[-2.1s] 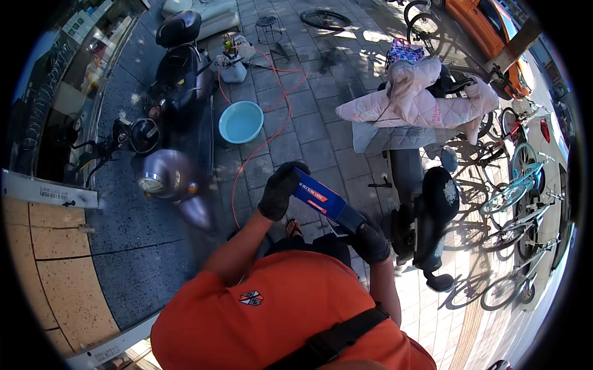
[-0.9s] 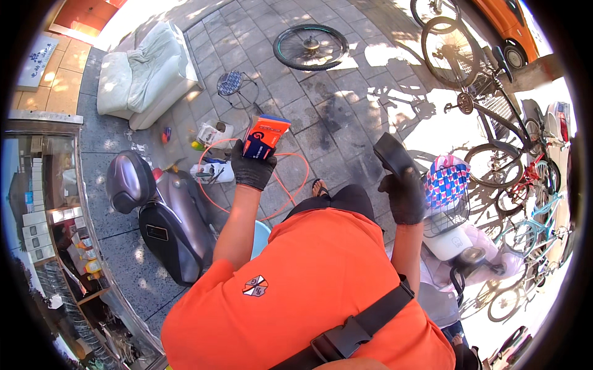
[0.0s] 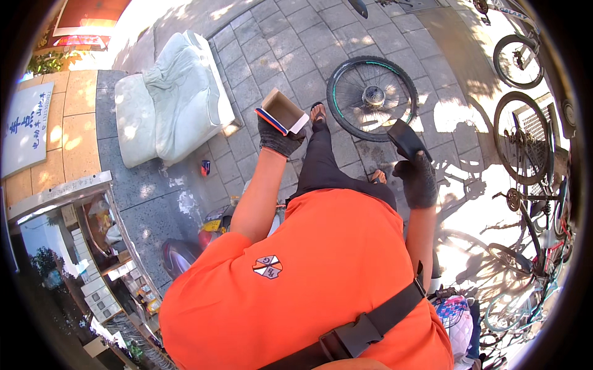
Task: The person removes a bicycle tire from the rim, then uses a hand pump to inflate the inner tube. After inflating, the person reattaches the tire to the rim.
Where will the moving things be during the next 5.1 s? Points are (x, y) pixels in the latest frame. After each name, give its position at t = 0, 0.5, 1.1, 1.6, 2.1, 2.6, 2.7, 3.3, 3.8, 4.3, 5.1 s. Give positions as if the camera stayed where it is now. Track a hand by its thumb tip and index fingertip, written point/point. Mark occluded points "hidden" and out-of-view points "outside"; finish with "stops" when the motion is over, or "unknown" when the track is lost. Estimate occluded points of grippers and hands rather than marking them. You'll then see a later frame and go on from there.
blue and orange cardboard box: (282, 115) (243, 64) (259, 51) stops
black rubber inner tube: (408, 141) (349, 116) (341, 104) (350, 133) (380, 256) (359, 233) (356, 233) (356, 219) (356, 204) (357, 150) (338, 139)
left hand: (259, 108)/(282, 103) (238, 52)/(252, 56) (345, 103)/(350, 106) (347, 112)/(352, 108) (359, 111)/(361, 112) (356, 113)/(361, 114) (355, 113)/(360, 113) (362, 153)/(361, 162) (373, 101)/(388, 126) (369, 135)/(378, 136) (349, 143)/(349, 145)
right hand: (421, 152)/(408, 148) (350, 120)/(351, 123) (335, 111)/(349, 112) (371, 141)/(379, 143) (356, 237)/(364, 244) (391, 306)/(395, 311) (391, 302)/(396, 306) unknown

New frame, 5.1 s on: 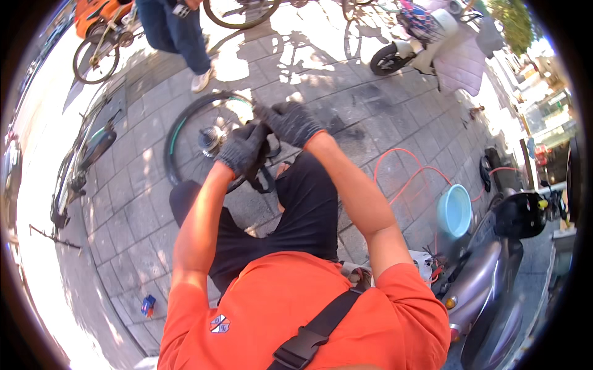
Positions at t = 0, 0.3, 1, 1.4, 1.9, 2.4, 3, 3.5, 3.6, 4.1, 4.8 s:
black rubber inner tube: (260, 157) (271, 174) (279, 184) (291, 182) (281, 171) (276, 136) (259, 126) (275, 124) (277, 133) (277, 98) (270, 114)
bicycle wheel with knobby tire: (213, 141) (213, 141) (213, 141) (213, 141) (213, 141) (213, 141) (213, 141) (213, 141) (213, 141) (213, 141) (219, 153)
left hand: (263, 126)/(268, 137) (273, 148)/(269, 156) (290, 153)/(284, 166) (299, 152)/(290, 165) (287, 150)/(281, 162) (253, 136)/(253, 139) (211, 135)/(213, 125) (289, 86)/(285, 76) (277, 94)/(274, 76) (162, 177)/(166, 184) (199, 201)/(201, 208)
right hand: (261, 110)/(270, 113) (273, 141)/(280, 141) (295, 155)/(297, 153) (300, 152)/(305, 148) (285, 147)/(286, 141) (337, 129)/(338, 126) (364, 169)/(359, 173) (288, 63)/(271, 62) (276, 70)/(262, 70) (312, 67)/(299, 60) (285, 85)/(280, 85)

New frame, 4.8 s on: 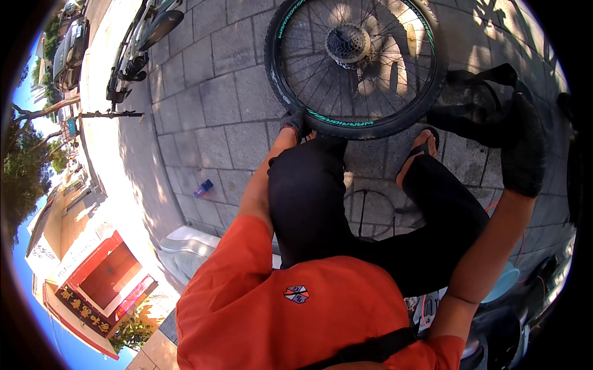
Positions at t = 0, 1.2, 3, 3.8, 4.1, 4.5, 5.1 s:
black rubber inner tube: (477, 111) (479, 109) (494, 123) (452, 167) (443, 160) (453, 158) (446, 142)
bicycle wheel with knobby tire: (354, 51) (352, 48) (444, 75) (445, 71) (448, 72) (454, 79) (441, 76)
left hand: (303, 105)/(302, 110) (288, 83)/(282, 81) (475, 117)/(458, 77) (466, 104)/(458, 73) (488, 107)/(460, 73) (498, 132)/(470, 83) (479, 149)/(454, 93)
right hand: (525, 107)/(518, 90) (521, 93)/(513, 77) (533, 100)/(526, 87) (496, 137)/(499, 109) (487, 131)/(485, 108) (481, 130)/(479, 123) (488, 109)/(475, 86)

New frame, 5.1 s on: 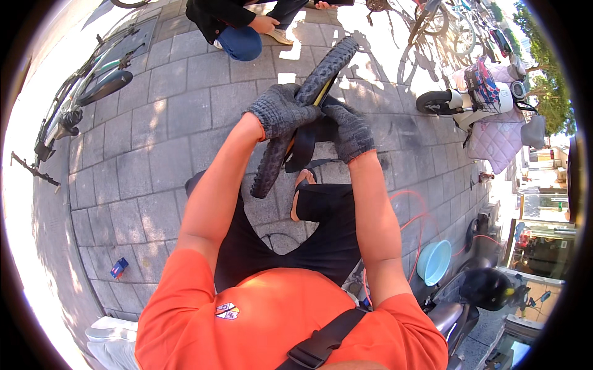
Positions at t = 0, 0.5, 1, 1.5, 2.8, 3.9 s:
black rubber inner tube: (310, 137) (304, 133) (316, 126) (335, 131) (333, 139) (346, 134)
left hand: (321, 115)/(305, 105) (301, 119)/(294, 104) (267, 113)/(246, 101) (300, 123)/(274, 114) (321, 104)/(312, 89) (307, 82)/(299, 79)
right hand: (326, 106)/(318, 102) (309, 108)/(305, 98) (263, 100)/(262, 89) (286, 101)/(275, 90) (312, 80)/(298, 75) (309, 83)/(299, 73)

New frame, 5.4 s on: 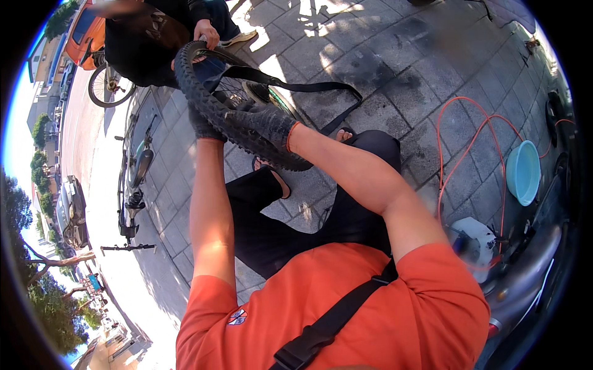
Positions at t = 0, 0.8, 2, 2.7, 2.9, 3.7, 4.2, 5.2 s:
black rubber inner tube: (292, 86) (281, 41) (304, 119) (316, 117) (318, 118) (329, 121) (325, 110) (248, 77)
bicycle wheel with knobby tire: (243, 104) (231, 57) (282, 96) (287, 101) (287, 102) (285, 100) (282, 100) (275, 100)
left hand: (188, 100)/(207, 88) (202, 42)/(213, 29) (263, 142)/(261, 149) (275, 156)/(264, 157) (273, 156)/(264, 159) (263, 151)/(253, 149) (262, 150)/(249, 147) (264, 150)/(247, 149)
right hand: (231, 110)/(229, 120) (242, 85)/(261, 56) (266, 152)/(261, 146) (283, 143)/(283, 140) (280, 146)/(282, 144) (274, 149)/(276, 150) (253, 133)/(252, 136) (239, 119)/(239, 120)

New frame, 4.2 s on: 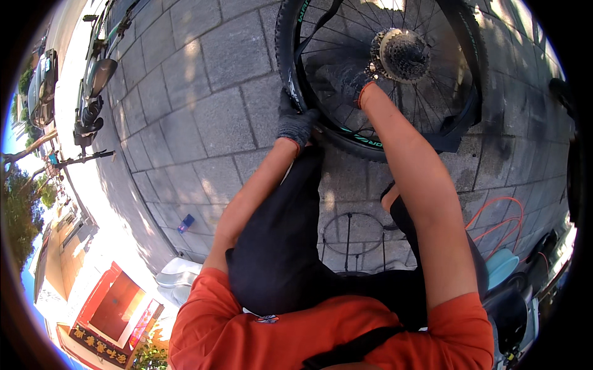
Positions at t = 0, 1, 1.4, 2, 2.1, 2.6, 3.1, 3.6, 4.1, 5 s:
black rubber inner tube: (445, 139) outside outside outside outside outside (403, 51) (411, 60) (415, 34) (410, 57)
left hand: (315, 110)/(294, 88) (319, 114)/(287, 89) (320, 114)/(287, 89) (311, 84)/(277, 62) (315, 91)/(285, 72) (328, 110)/(303, 101) (318, 109)/(305, 99) (312, 104)/(302, 96) (301, 83)/(277, 70) (317, 96)/(288, 85)
right hand: (316, 79)/(309, 78) (302, 42)/(300, 42) (309, 15)/(305, 18) (363, 133)/(360, 118) (359, 129)/(358, 115) (350, 114)/(350, 106) (337, 116)/(333, 112) (314, 121)/(318, 119) (349, 120)/(350, 103) (424, 50)/(423, 40)

